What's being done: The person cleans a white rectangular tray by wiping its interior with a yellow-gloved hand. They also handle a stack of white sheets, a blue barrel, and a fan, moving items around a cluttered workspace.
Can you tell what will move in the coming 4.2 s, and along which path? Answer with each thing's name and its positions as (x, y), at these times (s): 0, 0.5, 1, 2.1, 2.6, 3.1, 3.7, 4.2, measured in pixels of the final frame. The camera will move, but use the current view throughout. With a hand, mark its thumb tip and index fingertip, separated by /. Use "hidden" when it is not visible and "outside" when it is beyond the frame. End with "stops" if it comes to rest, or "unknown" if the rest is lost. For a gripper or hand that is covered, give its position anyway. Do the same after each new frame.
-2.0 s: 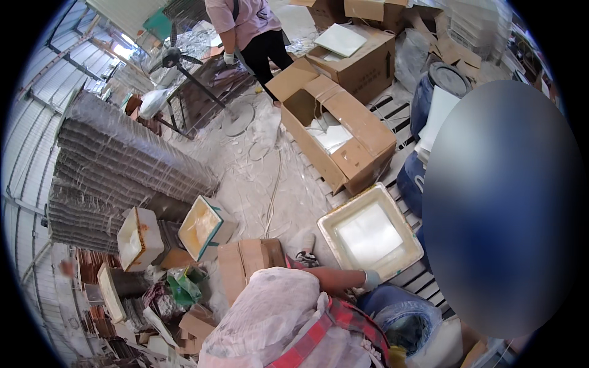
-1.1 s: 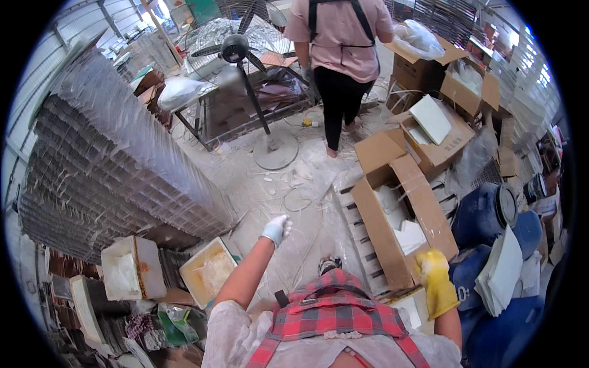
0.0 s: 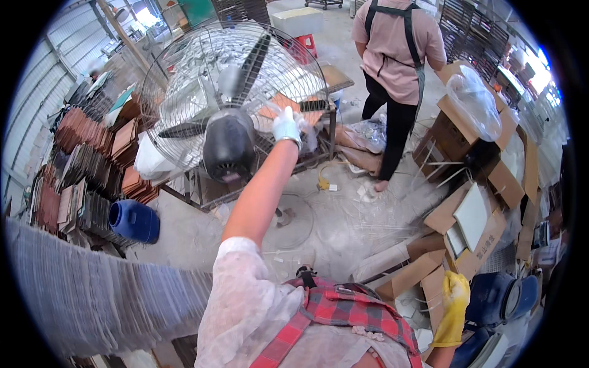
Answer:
black pedestal fan: (232, 124) (236, 125) (234, 131) (231, 118) (228, 120) (224, 131) (226, 127) (253, 121)
left hand: (286, 106)/(289, 110) (236, 96)/(238, 109) (253, 128)/(254, 131) (278, 129)/(281, 130) (292, 133)/(292, 138) (295, 141)/(295, 143) (228, 180)/(244, 184) (207, 205)/(218, 205)
right hand: (450, 278)/(450, 274) (438, 209)/(439, 200) outside (180, 3)/(181, 8) (182, 2)/(183, 6) (178, 13)/(179, 15) outside outside

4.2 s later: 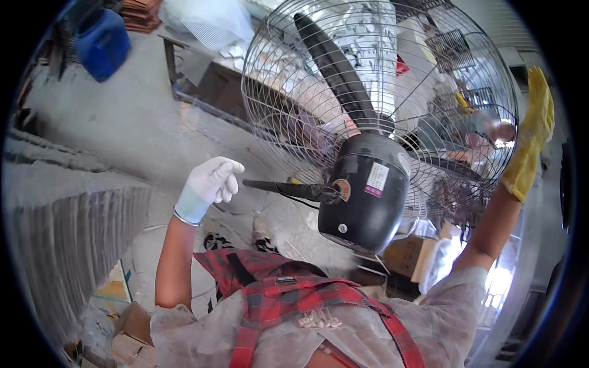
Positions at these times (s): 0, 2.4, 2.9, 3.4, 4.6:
black pedestal fan: (375, 147) (377, 147) (404, 171) (403, 167) (304, 131)
left hand: (231, 164)/(241, 172) (385, 189)/(377, 187) (409, 179)/(398, 185) (397, 213)/(386, 221) (325, 228)/(313, 229)

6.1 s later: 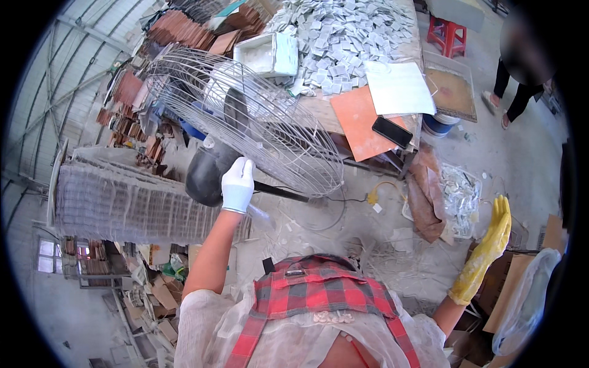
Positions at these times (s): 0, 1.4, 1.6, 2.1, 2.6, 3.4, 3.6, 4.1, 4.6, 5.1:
black pedestal fan: (230, 143) (223, 152) (232, 145) (242, 139) (276, 124) (287, 117) stops
left hand: (248, 163)/(249, 165) (244, 174)/(243, 167) (253, 166)/(251, 168) (272, 184)/(270, 183) (304, 205)/(309, 202) (276, 221)/(281, 218) (281, 245)/(293, 230) (299, 125)/(295, 97) (300, 262)/(301, 257) (316, 306)/(319, 307)
right hand: (507, 216)/(505, 201) (486, 220)/(482, 208) (501, 220)/(498, 206) (516, 223)/(515, 204) (465, 339)/(484, 319) outside outside outside outside (123, 327)/(128, 332)

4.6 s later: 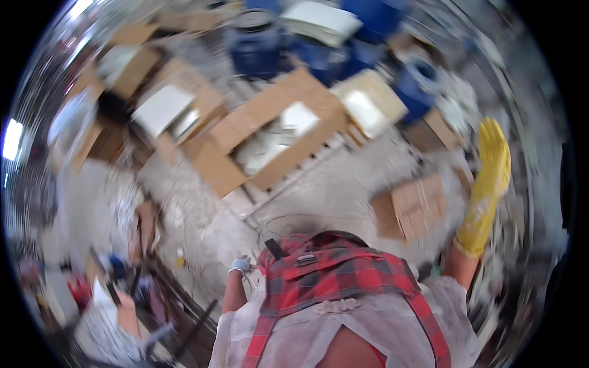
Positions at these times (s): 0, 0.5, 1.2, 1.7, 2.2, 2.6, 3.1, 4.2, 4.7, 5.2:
open blue barrel with plastic liner: (417, 89) (417, 89) (417, 89) (417, 89) (417, 89) (417, 89) (420, 96) (424, 81) (419, 77) (412, 80)
white rectangular foam tray: (370, 104) (370, 104) (370, 104) (367, 110) (358, 121) stops
left hand: (249, 256)/(250, 259) (259, 201)/(260, 197) (297, 173)/(292, 174) (363, 114)/(359, 114) (422, 121)/(420, 122) (425, 117)/(426, 118) (425, 118)/(424, 116) (417, 99)/(419, 99) (410, 112)/(414, 111) (408, 119)/(408, 120)
right hand: (508, 150)/(498, 127) (519, 253)/(518, 238) (520, 208)/(517, 198) (499, 94)/(494, 88) (419, 82)/(418, 86) (416, 84)/(415, 87) (431, 103)/(432, 105) (438, 89)/(435, 91) (430, 85)/(433, 85) (416, 88)/(413, 88)

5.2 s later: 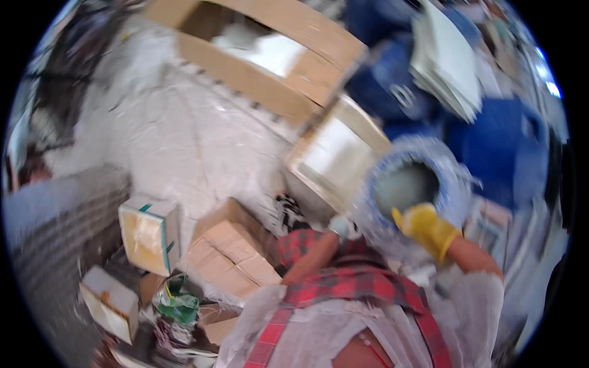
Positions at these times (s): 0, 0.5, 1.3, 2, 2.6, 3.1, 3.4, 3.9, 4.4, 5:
open blue barrel with plastic liner: (410, 202) (394, 178) (399, 181) (408, 187) (410, 182) (408, 181) (406, 176) (410, 178) (406, 180) (391, 174)
white rectangular foam tray: (336, 156) (336, 156) (336, 156) (336, 156) (336, 156) (336, 156) (336, 156) (336, 156) (336, 156) (320, 140)
left hand: (353, 212)/(353, 213) (338, 194)/(340, 198) (325, 193)/(332, 195) (326, 192)/(332, 192) (321, 186)/(323, 185) (306, 162)/(300, 157) (243, 29)/(224, 15) outside (286, 161)/(282, 153) (330, 194)/(328, 191)
right hand: (399, 212)/(398, 208) (369, 182)/(378, 185) (349, 178)/(361, 176) (351, 197)/(364, 190) (338, 183)/(349, 173) (336, 178)/(346, 171) (332, 173)/(342, 166) (331, 172)/(342, 165) (337, 176)/(351, 173) (329, 168)/(346, 166)

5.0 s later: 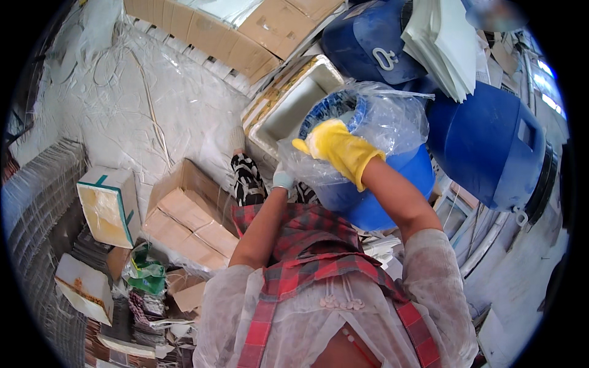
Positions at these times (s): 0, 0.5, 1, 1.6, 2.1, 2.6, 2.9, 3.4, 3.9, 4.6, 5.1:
open blue barrel with plastic liner: (368, 161) (365, 156) (369, 161) (370, 149) (371, 149) (367, 149) (374, 155) (367, 155) (362, 153) stops
left hand: (297, 168)/(296, 164) (299, 171)/(298, 169) (297, 170)/(295, 168) (207, 46)/(199, 29) unknown
right hand: (298, 144)/(317, 143) (292, 134)/(310, 134) (289, 133)/(305, 131) (280, 125)/(291, 120) (281, 127)/(292, 121) (283, 124)/(294, 117) (279, 117)/(286, 108) (286, 126)/(302, 126) (286, 122)/(303, 122) (283, 118)/(299, 118) (282, 116)/(296, 115)

